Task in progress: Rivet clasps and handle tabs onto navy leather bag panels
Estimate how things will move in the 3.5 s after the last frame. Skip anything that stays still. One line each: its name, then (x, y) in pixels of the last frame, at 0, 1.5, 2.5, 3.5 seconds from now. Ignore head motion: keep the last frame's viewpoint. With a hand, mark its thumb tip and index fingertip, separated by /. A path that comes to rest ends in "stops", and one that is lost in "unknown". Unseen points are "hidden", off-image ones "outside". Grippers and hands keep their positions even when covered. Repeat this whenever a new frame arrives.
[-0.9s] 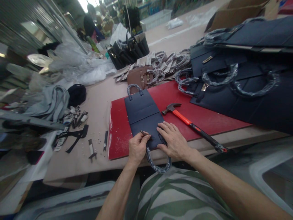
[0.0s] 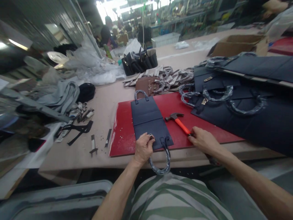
navy leather bag panel with handles: (149, 121) (149, 121) (150, 121) (150, 127)
dark flat metal punch: (151, 137) (153, 139) (121, 127) (108, 136)
left hand: (153, 139)/(155, 141) (154, 140)/(155, 141) (122, 130)/(121, 131) (145, 160)/(141, 150)
right hand: (189, 136)/(190, 135) (187, 132)/(184, 129) (172, 138)/(168, 140) (170, 142)/(172, 140)

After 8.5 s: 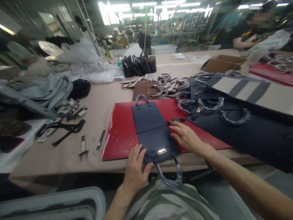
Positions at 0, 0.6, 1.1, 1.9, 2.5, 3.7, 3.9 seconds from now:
navy leather bag panel with handles and gold clasp: (152, 130) (152, 124) (153, 122) (152, 124) stops
silver pronged punch with crossbar: (83, 147) (83, 147) (83, 147) (83, 142) (83, 140) (127, 137) (130, 137)
left hand: (150, 164)/(147, 151) (147, 153)/(148, 141) (151, 154)/(153, 139) (87, 143)/(79, 147) (89, 141)/(84, 142) (135, 141)/(135, 138) (138, 141)/(138, 138)
right hand: (172, 133)/(169, 128) (170, 150)/(171, 141) (170, 151)/(169, 138) (172, 155)/(169, 140) (176, 163)/(171, 163) (146, 153)/(142, 158) (146, 157)/(141, 160)

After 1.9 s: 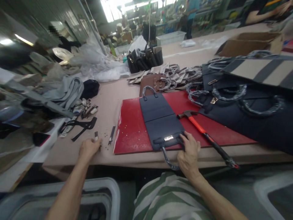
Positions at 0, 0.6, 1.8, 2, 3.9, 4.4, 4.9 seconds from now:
silver pronged punch with crossbar: (97, 137) (95, 136) (135, 132) (139, 132) (141, 133) (147, 130) (152, 136)
left hand: (100, 139)/(94, 142) (101, 137)/(97, 138) (144, 136)/(143, 133) (147, 136)/(147, 133) (149, 138)/(149, 135) (152, 136)/(154, 133) (155, 141)/(157, 138)
right hand: (183, 150)/(179, 135) (188, 159)/(183, 159) (156, 148)/(151, 153) (155, 152)/(151, 155) (159, 149)/(159, 158) unknown

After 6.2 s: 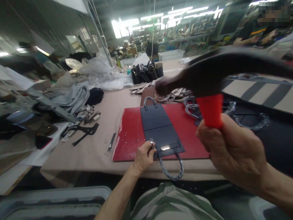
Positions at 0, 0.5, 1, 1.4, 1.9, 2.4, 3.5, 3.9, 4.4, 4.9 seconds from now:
claw hammer with orange and black handle: (212, 113) (203, 142) (207, 146) stops
silver pronged punch with crossbar: (152, 143) (153, 144) (150, 147) (150, 152) (149, 136) (156, 132) (154, 135) (154, 136) (156, 136) (158, 135)
left hand: (154, 149)/(156, 147) (154, 150)/(156, 147) (154, 150)/(155, 148) (153, 151)/(155, 150) (157, 139)/(157, 138) (162, 135)/(162, 136) (161, 140)/(162, 139) (161, 141)/(162, 140) (164, 140)/(165, 139) (165, 140)/(166, 139)
right hand: (195, 133)/(198, 140) (203, 143)/(206, 148) (180, 148)/(182, 149) (176, 148)/(176, 149) (171, 150)/(170, 151) (171, 150)/(169, 154) (168, 147)/(168, 153) (167, 149)/(168, 153) (169, 149)/(167, 152) (171, 150)/(170, 153)

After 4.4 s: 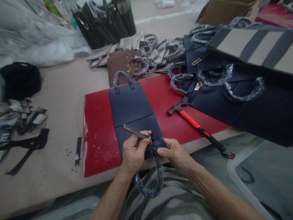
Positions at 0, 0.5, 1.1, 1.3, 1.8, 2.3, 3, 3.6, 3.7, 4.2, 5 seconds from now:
claw hammer with orange and black handle: (196, 125) (196, 125) (196, 125) (196, 125) (204, 138) (277, 166) (195, 118) (201, 127) stops
silver pronged punch with crossbar: (137, 133) (139, 133) (152, 139) (157, 143) (159, 140) (159, 141) (160, 141) (119, 131) (96, 129) (56, 157) (55, 161)
left hand: (147, 137)/(149, 134) (149, 138)/(150, 134) (157, 143)/(159, 141) (159, 146)/(163, 143) (160, 146)/(164, 143) (159, 145)/(163, 144) (160, 145)/(163, 144) (128, 133)/(130, 132) (106, 134)/(107, 138) (59, 161)/(57, 165) (131, 160)/(135, 157)
right hand: (156, 151)/(154, 150) (159, 151)/(157, 152) (164, 154)/(166, 159) (186, 140)/(183, 141) (193, 133)/(196, 137) (253, 171)/(260, 177) (185, 129)/(182, 123) (157, 154)/(159, 142) (158, 153)/(159, 142) (157, 152)/(161, 141) (161, 146)/(155, 146)

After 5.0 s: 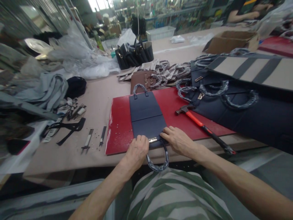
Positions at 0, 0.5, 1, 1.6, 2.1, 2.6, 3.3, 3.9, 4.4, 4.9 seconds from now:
dark flat metal punch: (103, 135) (103, 135) (103, 135) (103, 130) (102, 134) (102, 139) (136, 132) (144, 137) (147, 137) (149, 134)
left hand: (142, 145)/(146, 144) (139, 148)/(144, 148) (143, 146)/(149, 141) (104, 133)/(101, 134) (105, 139)/(101, 140) (103, 142)/(105, 137) (143, 131)/(142, 130) (150, 137)/(148, 134) (152, 136)/(151, 134) (154, 134)/(155, 133)
right hand: (167, 138)/(163, 139) (169, 140)/(164, 144) (170, 138)/(161, 135) (170, 136)/(163, 132) stops

